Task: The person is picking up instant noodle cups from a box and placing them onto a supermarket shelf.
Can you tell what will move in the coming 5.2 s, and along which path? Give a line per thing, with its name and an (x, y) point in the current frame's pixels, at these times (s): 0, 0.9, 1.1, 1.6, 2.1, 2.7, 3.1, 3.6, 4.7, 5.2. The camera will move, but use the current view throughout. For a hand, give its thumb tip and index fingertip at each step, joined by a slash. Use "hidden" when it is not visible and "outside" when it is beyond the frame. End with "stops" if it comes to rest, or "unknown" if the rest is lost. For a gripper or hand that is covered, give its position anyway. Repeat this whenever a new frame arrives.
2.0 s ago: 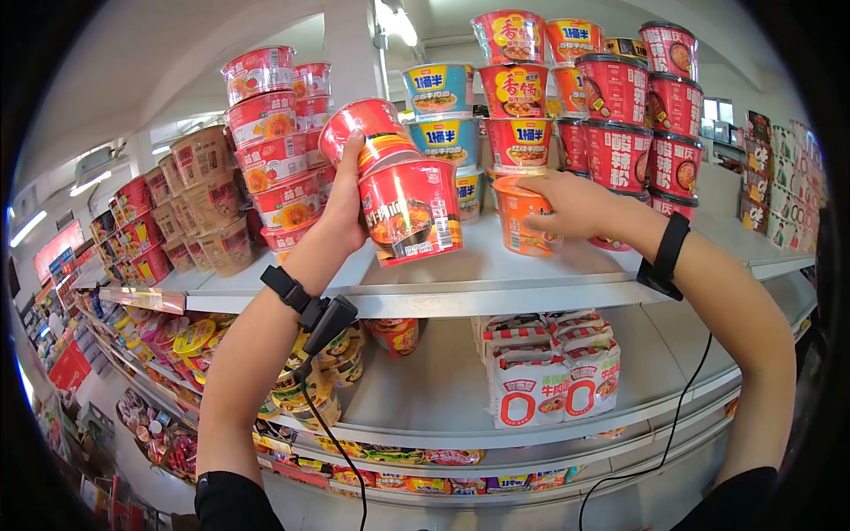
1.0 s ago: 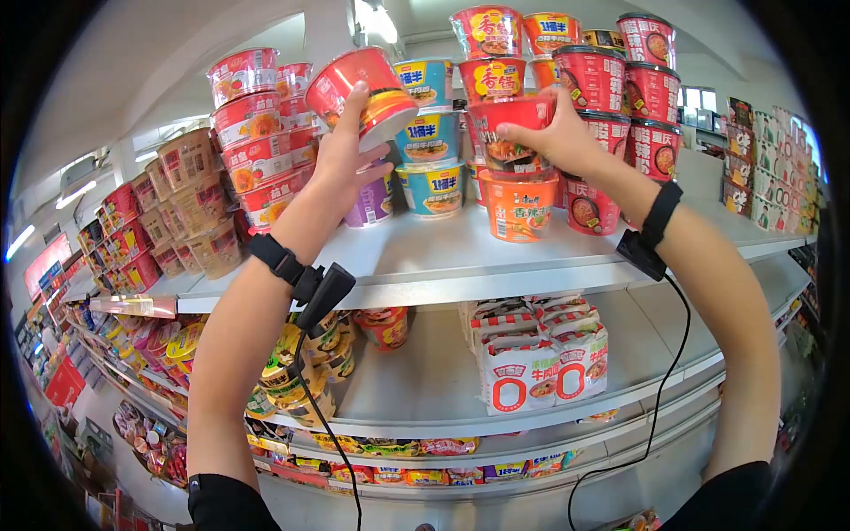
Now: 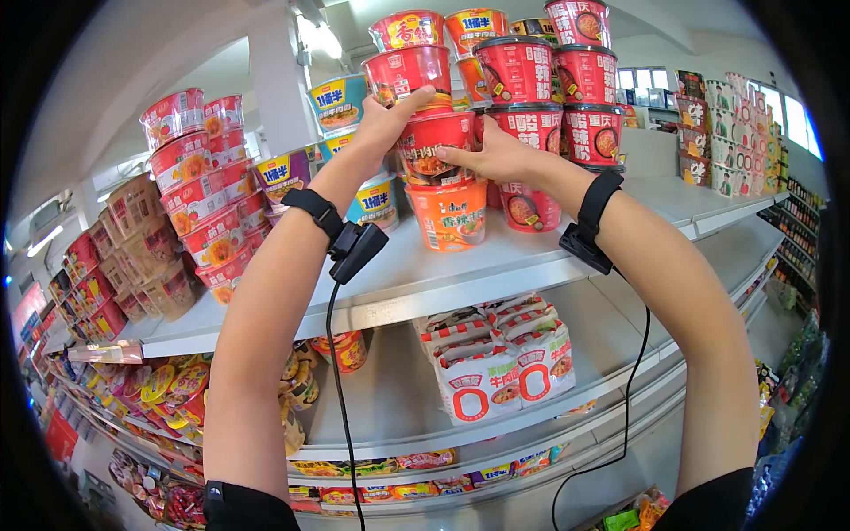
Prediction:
red braised beef noodle cup: (408, 78) (407, 87) (410, 90) (423, 88) (429, 86) (429, 86) (429, 86) hidden hidden hidden
left hand: (432, 85)/(404, 95) (435, 102)/(381, 102) (440, 103)/(392, 101) (463, 154)/(403, 112) (449, 184)/(412, 138) (342, 266)/(333, 214) outside outside outside unknown
right hand: (438, 156)/(468, 125) (438, 133)/(460, 134) (441, 75)/(481, 63) (406, 109)/(469, 81) (441, 131)/(455, 109) (528, 436)/(503, 381) outside outside outside outside

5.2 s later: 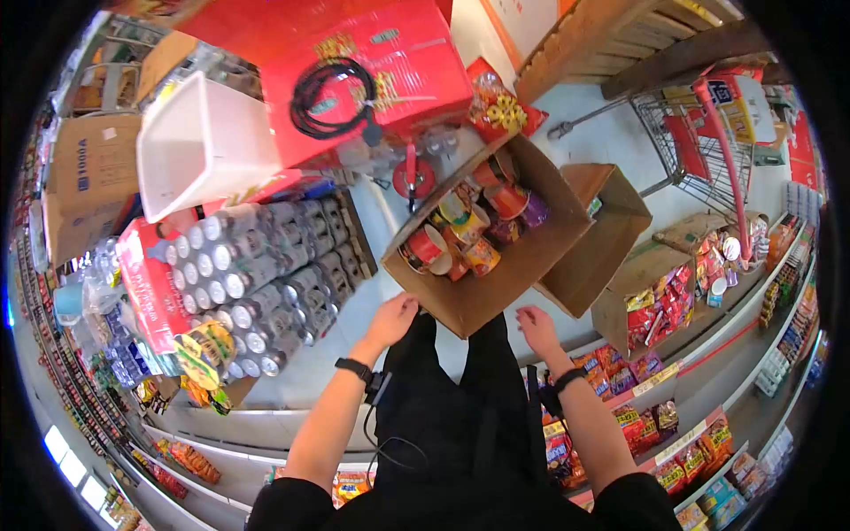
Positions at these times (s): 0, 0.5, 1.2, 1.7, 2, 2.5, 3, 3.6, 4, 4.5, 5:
red and black noodle cup with yellow label: (425, 246) (431, 241) (443, 243) (461, 256) (466, 273) (463, 280) (485, 293) (481, 296) (481, 296) (486, 298) (492, 299)
green and black noodle cup: (456, 207) (456, 207) (456, 207) (456, 207) (456, 207) (456, 207) (456, 207) (456, 207) (443, 202) (440, 257) (440, 257)
left hand: (415, 304)/(415, 299) (443, 245)/(430, 218) (461, 236)/(442, 202) (454, 240)/(459, 240) (475, 268)/(455, 251) (479, 282)/(452, 262) (465, 270)/(462, 271) (450, 224)/(432, 212) (455, 200)/(442, 202) (481, 185)/(459, 181) (509, 161)/(498, 163)
right hand: (520, 313)/(518, 313) (498, 289)/(500, 285) (493, 274)/(491, 271) (524, 227)/(507, 225) (517, 236)/(501, 237) (512, 234)/(496, 234) (521, 244)/(497, 242) (527, 251)/(504, 248) (531, 249)/(507, 246) (541, 253)/(517, 246) (558, 257)/(533, 250)

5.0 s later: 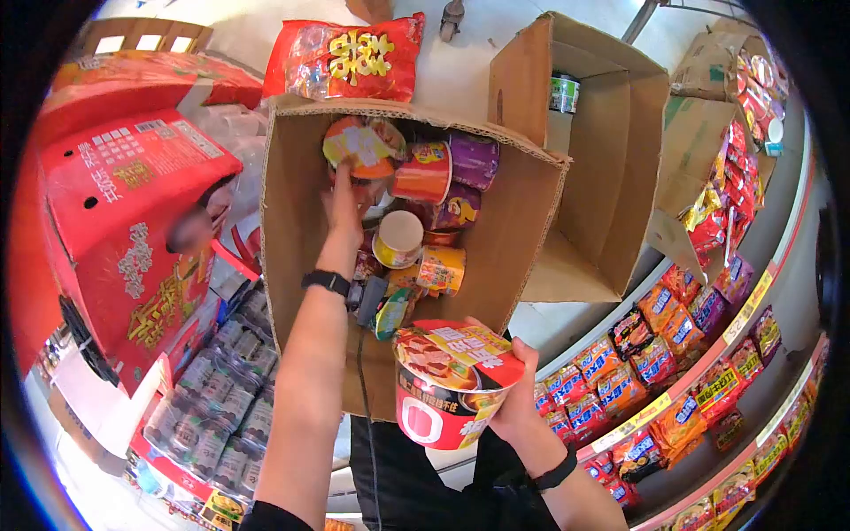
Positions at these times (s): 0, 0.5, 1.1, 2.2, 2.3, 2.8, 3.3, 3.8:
red and black noodle cup with yellow label: (453, 385) (451, 397) (418, 496) outside outside outside outside outside
orange and black noodle cup: (363, 151) (371, 312) (309, 438) outside outside outside outside outside
left hand: (352, 155)/(354, 158) (338, 341)/(351, 329) (277, 488)/(282, 454) outside outside outside outside outside
right hand: (516, 334)/(463, 324) (510, 362)/(454, 347) (480, 511)/(400, 452) unknown

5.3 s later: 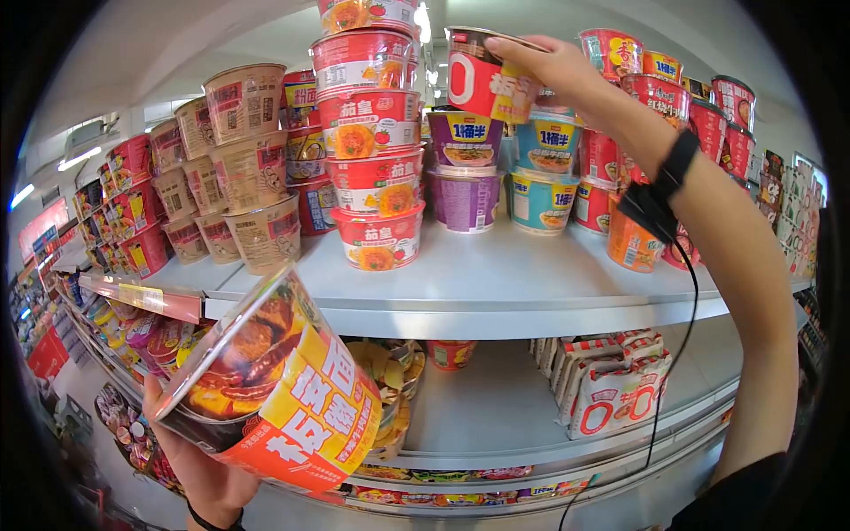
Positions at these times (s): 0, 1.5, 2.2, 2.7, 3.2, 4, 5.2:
red and black noodle cup with yellow label: (494, 76) (465, 81) (465, 81) (465, 81) (465, 81) hidden hidden
orange and black noodle cup: (272, 385) (504, 10) (462, 10) (470, 17) hidden hidden hidden
left hand: (143, 379)/(211, 337) outside outside outside outside/(258, 526) outside outside
right hand: (493, 45)/(504, 54) (496, 4)/outside (442, 3)/outside (486, 8)/(527, 7) outside outside (151, 522)/(157, 523)

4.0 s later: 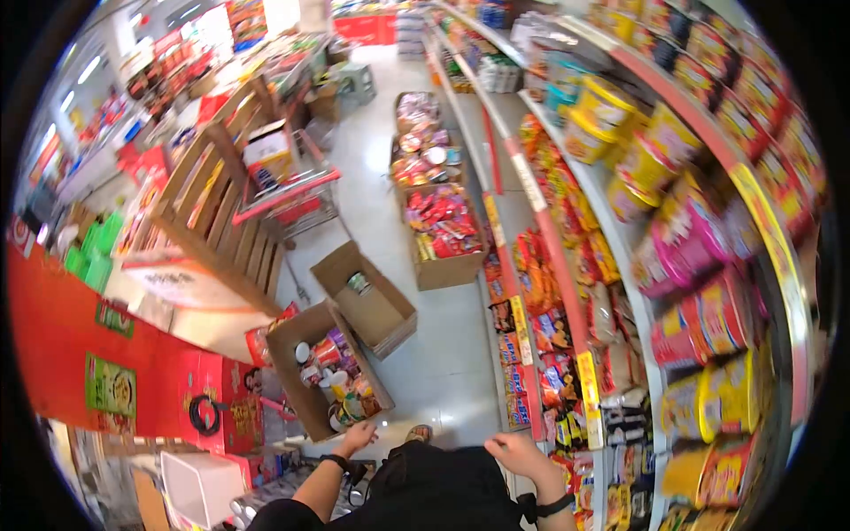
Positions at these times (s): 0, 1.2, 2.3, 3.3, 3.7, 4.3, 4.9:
red noodle cup with yellow flower lid: (325, 352) (325, 352) (326, 357) (370, 375) (371, 391) (410, 387) (503, 463)
green and black noodle cup: (341, 416) (341, 416) (341, 416) (341, 416) (350, 418) (321, 355) (430, 417)
left hand: (375, 424)/(376, 432) (339, 354)/(346, 357) (358, 370)/(362, 375) (347, 395)/(346, 404) (354, 410)/(362, 417) (412, 399)/(403, 391) (533, 458)/(528, 472)
right hand: (487, 444)/(488, 442) (384, 247)/(389, 253) (326, 361)/(315, 351) (341, 392)/(359, 383) (351, 409)/(335, 422) (311, 344)/(322, 350) (407, 409)/(425, 415)

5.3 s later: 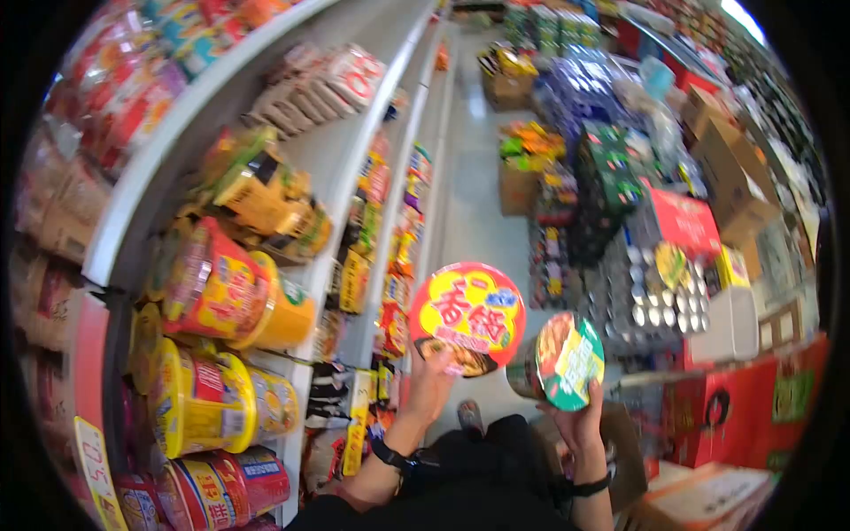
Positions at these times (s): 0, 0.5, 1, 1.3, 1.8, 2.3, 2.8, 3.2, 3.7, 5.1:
red noodle cup with yellow flower lid: (466, 319) (461, 195) (498, 173) (466, 150) (440, 136) (436, 118) (430, 31) outside outside hidden
green and black noodle cup: (560, 361) (505, 329) (501, 249) (488, 235) (464, 227) (451, 200) (439, 173) (438, 192) (229, 16) (184, 27)
left hand: (443, 350)/(437, 328) (439, 209)/(452, 211) (472, 175)/(484, 190) (452, 167)/(466, 180) (433, 166)/(442, 180) (399, 123)/(406, 138) (410, 122)/(411, 140) (422, 138)/(420, 158) outside outside
right hand: (598, 378)/(568, 363) (538, 292)/(522, 302) (539, 192)/(533, 217) (509, 157)/(484, 132) (470, 144)/(444, 117) (460, 115)/(428, 109) (430, 12)/(412, 23) outside outside outside

